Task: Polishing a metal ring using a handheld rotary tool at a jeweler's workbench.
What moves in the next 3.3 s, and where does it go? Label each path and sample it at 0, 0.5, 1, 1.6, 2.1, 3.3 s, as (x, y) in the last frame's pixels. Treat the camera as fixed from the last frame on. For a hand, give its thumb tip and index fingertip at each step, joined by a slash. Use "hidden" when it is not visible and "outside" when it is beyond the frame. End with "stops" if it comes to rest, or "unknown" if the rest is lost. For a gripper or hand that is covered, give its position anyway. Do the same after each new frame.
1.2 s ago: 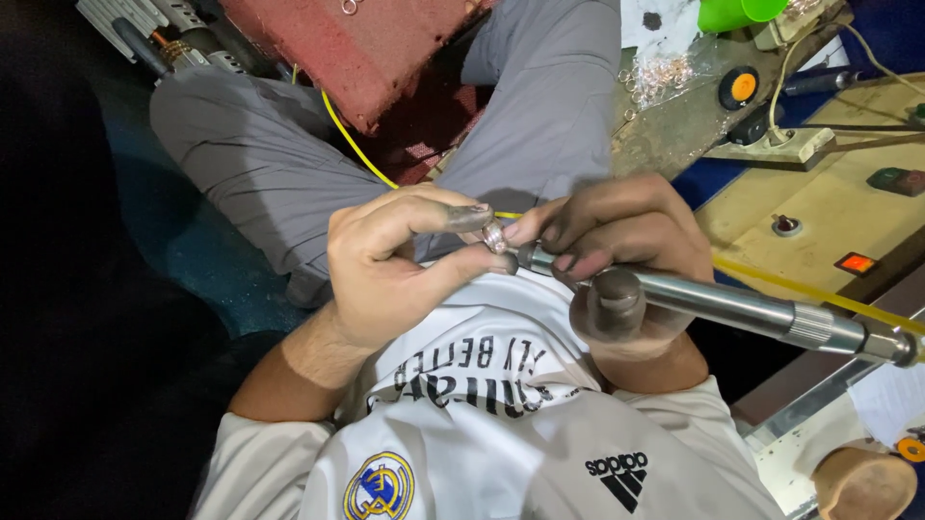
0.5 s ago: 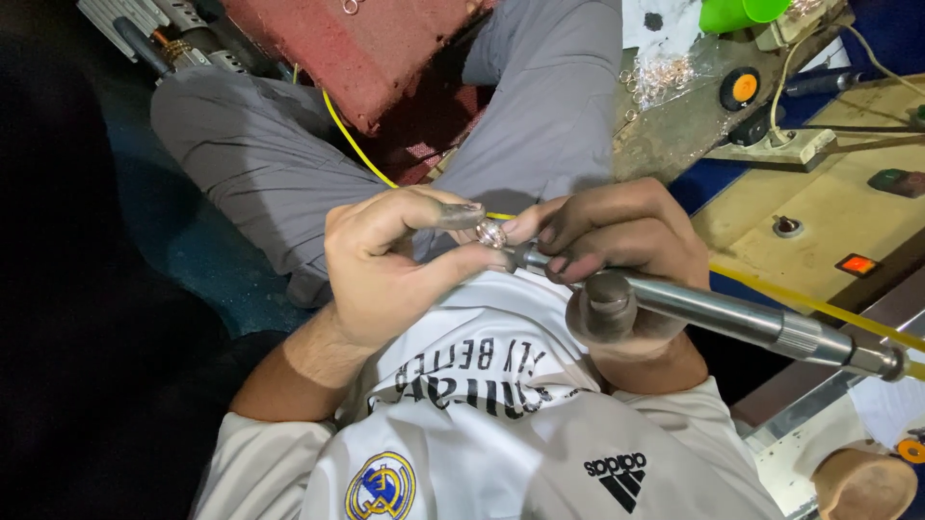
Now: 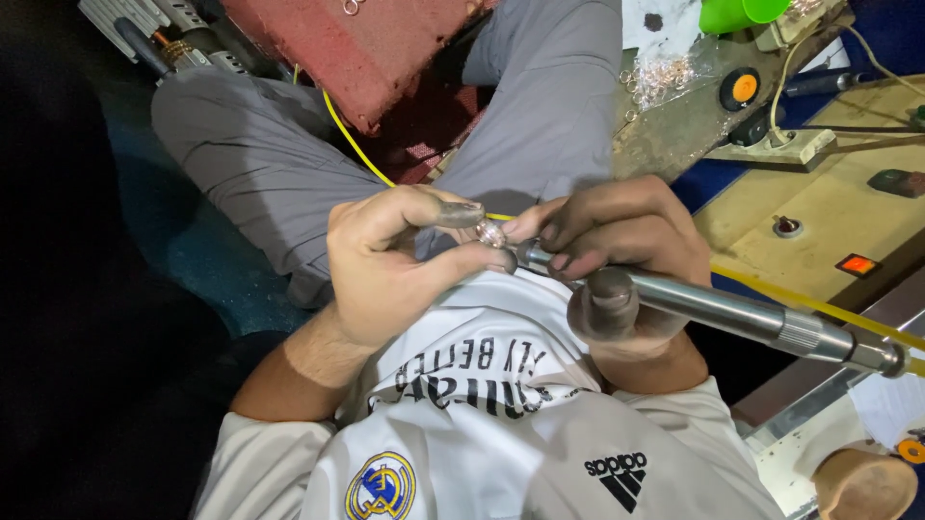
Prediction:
silver handheld rotary tool: (705, 305) (710, 310) (708, 309) (709, 330) stops
right hand: (612, 287)/(571, 264) (617, 292)/(571, 267) (616, 290)/(570, 270) (614, 305)/(574, 283) (612, 306)/(564, 281) (614, 299)/(565, 273)

